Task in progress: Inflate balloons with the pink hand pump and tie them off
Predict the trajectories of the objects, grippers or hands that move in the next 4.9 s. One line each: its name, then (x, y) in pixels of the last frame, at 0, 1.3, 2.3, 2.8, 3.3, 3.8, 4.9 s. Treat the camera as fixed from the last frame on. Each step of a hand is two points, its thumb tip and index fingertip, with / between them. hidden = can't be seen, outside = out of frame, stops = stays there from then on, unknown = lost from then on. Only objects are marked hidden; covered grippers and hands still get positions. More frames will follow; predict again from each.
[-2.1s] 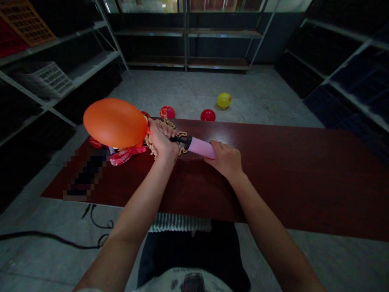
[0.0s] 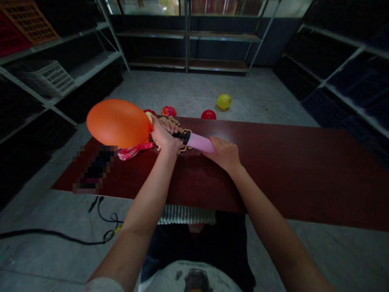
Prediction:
orange balloon: (119, 124) (128, 117) (85, 131) (122, 117) (112, 123) (82, 131) (106, 123)
left hand: (152, 114)/(161, 128) (158, 112)/(170, 129) (119, 111)/(133, 128) (153, 108)/(166, 129) (147, 112)/(157, 128) (118, 113)/(131, 130) (145, 109)/(158, 129)
right hand: (204, 149)/(208, 142) (207, 153)/(210, 146) (217, 145)/(221, 138) (211, 154)/(215, 146) (203, 148)/(208, 143) (217, 144)/(221, 136) (203, 149)/(209, 142)

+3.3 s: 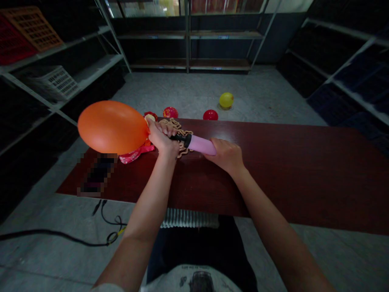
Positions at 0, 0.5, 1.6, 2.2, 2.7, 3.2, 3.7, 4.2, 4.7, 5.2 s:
orange balloon: (112, 127) (84, 136) (106, 128) (75, 138) (124, 112) (106, 125) (85, 138) (115, 123) (117, 131) (89, 142)
pink hand pump: (195, 143) (201, 141) (197, 144) (200, 142) (204, 145) (198, 144) (205, 139) (201, 144) (196, 142) (207, 138)
left hand: (148, 115)/(158, 132) (119, 117)/(131, 134) (145, 113)/(158, 132) (116, 118)/(131, 132) (161, 107)/(174, 133) (148, 112)/(160, 131) (115, 110)/(137, 127) (145, 112)/(162, 132) (147, 110)/(161, 132) (119, 108)/(136, 130)
right hand: (205, 151)/(210, 145) (219, 146)/(223, 137) (205, 152)/(211, 144) (217, 149)/(221, 141) (212, 155)/(215, 146) (207, 152)/(213, 144) (224, 143)/(226, 134) (213, 152)/(216, 143) (208, 149)/(211, 141) (226, 142)/(228, 133)

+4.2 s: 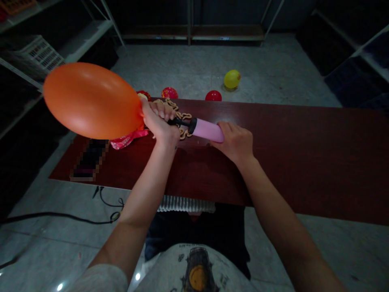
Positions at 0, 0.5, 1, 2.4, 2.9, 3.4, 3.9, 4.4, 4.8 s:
orange balloon: (92, 101) (98, 112) (67, 126) (71, 116) (57, 121) (97, 100) (76, 108) (69, 112) (92, 94)
pink hand pump: (199, 128) (194, 127) (206, 122) (201, 126) (205, 124) (198, 129) (199, 127) (204, 127) (196, 131)
left hand: (130, 88)/(154, 114) (132, 85)/(153, 114) (99, 84)/(124, 112) (123, 98)/(139, 113) (107, 88)/(135, 107) (154, 98)/(162, 116) (133, 101)/(137, 116) (122, 96)/(132, 116) (149, 97)/(161, 118)
right hand: (213, 137)/(216, 128) (207, 134)/(212, 125) (228, 126)/(231, 116) (218, 131)/(226, 123) (220, 132)/(227, 123) (205, 139)/(213, 129) (214, 133)/(222, 123) (219, 135)/(226, 126) (207, 140)/(211, 129)

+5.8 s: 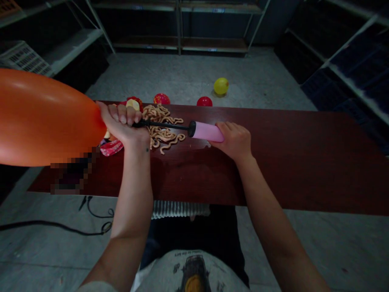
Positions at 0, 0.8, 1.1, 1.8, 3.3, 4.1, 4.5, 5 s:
orange balloon: (44, 118) (78, 114) (60, 117) (58, 114) (54, 121) (45, 117) (41, 129) (64, 104)
pink hand pump: (194, 130) (185, 133) (190, 131) (190, 132) (192, 132) (189, 133) (199, 129) (190, 135)
left hand: (96, 103)/(114, 121) (130, 105)/(144, 121) (122, 105)/(131, 121) (122, 104)/(133, 122) (116, 105)/(127, 121) (119, 100)/(135, 123) (99, 104)/(114, 123) (138, 105)/(149, 124)
right hand: (209, 136)/(214, 127) (194, 142)/(200, 129) (202, 138)/(209, 127) (204, 140)/(207, 129) (205, 140)/(209, 129) (201, 140)/(207, 129) (214, 133)/(221, 124) (202, 144)/(206, 135)

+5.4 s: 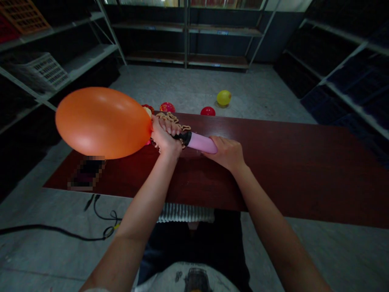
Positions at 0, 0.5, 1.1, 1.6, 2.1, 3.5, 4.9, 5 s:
orange balloon: (103, 122) (75, 125) (89, 120) (98, 113) (77, 125) (93, 115) (105, 109) (98, 117)
left hand: (156, 115)/(162, 129) (130, 108)/(140, 126) (134, 109)/(145, 128) (151, 108)/(162, 129) (139, 112)/(149, 128) (150, 104)/(158, 130) (157, 115)/(164, 128) (155, 116)/(161, 128)
right hand: (203, 149)/(208, 140) (215, 142)/(221, 135) (210, 149)/(213, 141) (202, 150)/(207, 141) (208, 146)/(214, 138) (200, 150)/(205, 143) stops

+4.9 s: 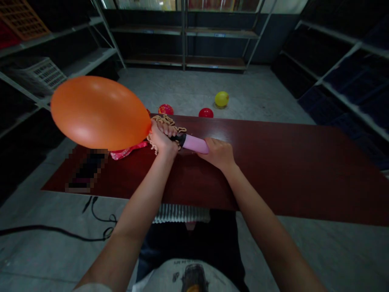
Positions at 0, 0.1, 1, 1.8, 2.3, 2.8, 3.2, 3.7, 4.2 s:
orange balloon: (100, 113) (94, 121) (73, 140) (98, 118) (72, 130) (68, 138) (89, 117) (75, 125) (70, 126)
pink hand pump: (189, 143) (186, 142) (200, 138) (191, 143) (200, 139) (200, 139) (191, 143) (196, 137) (195, 143)
left hand: (152, 118)/(160, 130) (151, 119)/(156, 131) (116, 111)/(129, 132) (156, 120)/(161, 132) (133, 118)/(140, 131) (118, 110)/(136, 130) (140, 113)/(158, 131) (136, 117)/(143, 131) (136, 118)/(147, 132)
right hand: (199, 150)/(205, 144) (196, 149)/(202, 143) (215, 143)/(219, 137) (201, 150)/(208, 145) (213, 143)/(220, 137) (213, 144)/(220, 140) (201, 151)/(206, 143) (210, 143)/(215, 137) (206, 151)/(212, 145)

